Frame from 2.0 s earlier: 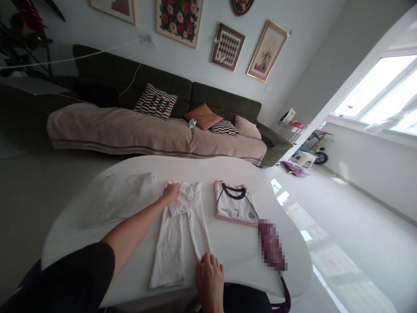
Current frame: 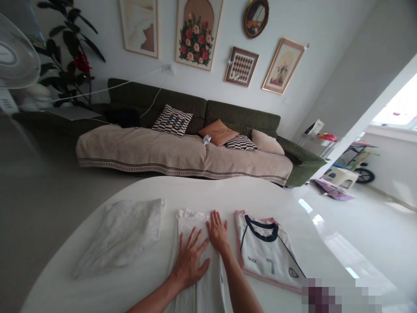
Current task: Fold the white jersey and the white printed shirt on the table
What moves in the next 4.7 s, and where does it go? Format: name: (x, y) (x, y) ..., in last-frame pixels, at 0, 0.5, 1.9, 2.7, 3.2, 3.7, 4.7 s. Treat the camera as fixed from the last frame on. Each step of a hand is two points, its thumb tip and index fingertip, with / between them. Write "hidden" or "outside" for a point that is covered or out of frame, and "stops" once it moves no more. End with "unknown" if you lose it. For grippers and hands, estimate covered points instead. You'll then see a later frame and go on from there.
white printed T-shirt: (199, 271) (199, 276) (196, 295) (194, 302) (194, 306) (193, 310) (197, 273)
right hand: (209, 223)/(212, 213) (215, 219)/(212, 217) outside outside unknown

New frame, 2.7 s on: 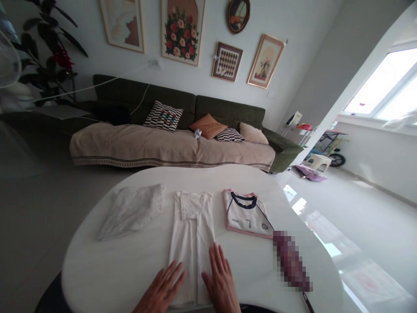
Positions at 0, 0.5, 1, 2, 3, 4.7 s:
white printed T-shirt: (192, 245) (192, 246) (192, 247) (193, 228) (197, 234) (245, 209)

